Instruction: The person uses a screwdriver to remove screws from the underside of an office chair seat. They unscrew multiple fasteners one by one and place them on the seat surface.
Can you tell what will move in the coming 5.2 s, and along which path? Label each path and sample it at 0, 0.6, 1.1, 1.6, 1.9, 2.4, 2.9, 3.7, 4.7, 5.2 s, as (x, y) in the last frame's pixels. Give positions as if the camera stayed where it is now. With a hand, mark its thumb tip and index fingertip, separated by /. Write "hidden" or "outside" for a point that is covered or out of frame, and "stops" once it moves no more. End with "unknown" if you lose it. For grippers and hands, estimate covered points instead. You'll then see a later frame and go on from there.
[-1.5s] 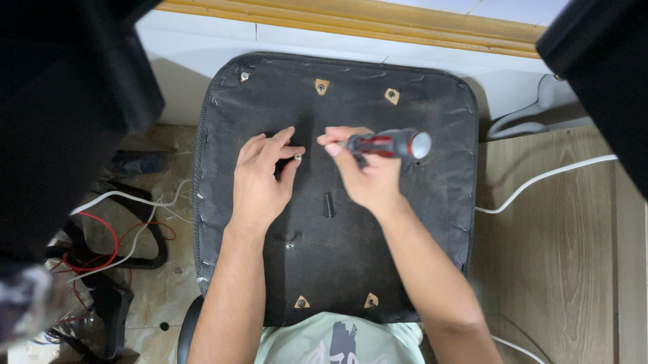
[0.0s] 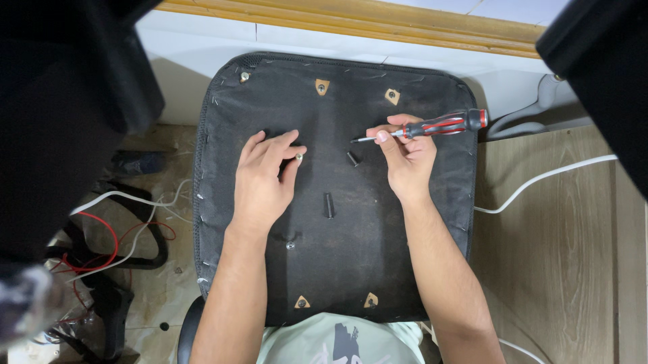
red and black screwdriver: (423, 128) (424, 128) (414, 137) (346, 144) (326, 154) (325, 140) (313, 147) (306, 150) (315, 151) (315, 122)
left hand: (299, 157)/(295, 134) (299, 156)/(291, 132) (300, 156)/(290, 135) (302, 157)/(294, 138) (302, 161)/(302, 152) stops
right hand: (382, 134)/(390, 120) (380, 134)/(389, 121) (368, 141)/(377, 127) (307, 153)/(312, 135) (305, 158)/(296, 127) (294, 150)/(297, 127) (287, 158)/(289, 140) (290, 157)/(292, 153) (296, 155)/(294, 150) (299, 151)/(299, 145)

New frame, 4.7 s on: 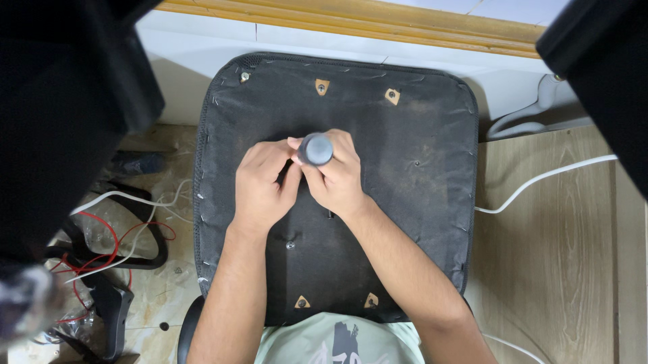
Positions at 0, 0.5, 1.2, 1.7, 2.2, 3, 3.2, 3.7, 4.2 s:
red and black screwdriver: (314, 151) (315, 122) (306, 133) (332, 167) (364, 167) (445, 138) (447, 137) (505, 147) (481, 149)
silver-headed screw: hidden hidden hidden hidden (294, 155) (327, 166) hidden hidden hidden
left hand: (299, 161)/(298, 153) (302, 158)/(301, 150) (302, 160)/(298, 155) (296, 157)/(296, 147) (298, 154)/(296, 147) (334, 170)/(323, 161) (341, 170)/(339, 162) (353, 168)/(361, 156) (359, 159)/(358, 149)
right hand: (296, 155)/(293, 150) (298, 151)/(298, 145) (299, 153)/(297, 149) (296, 157)/(301, 153) (312, 154)/(329, 134) (441, 141)/(423, 142) (443, 140)/(428, 139) (490, 139)/(484, 133) (456, 151)/(455, 145)

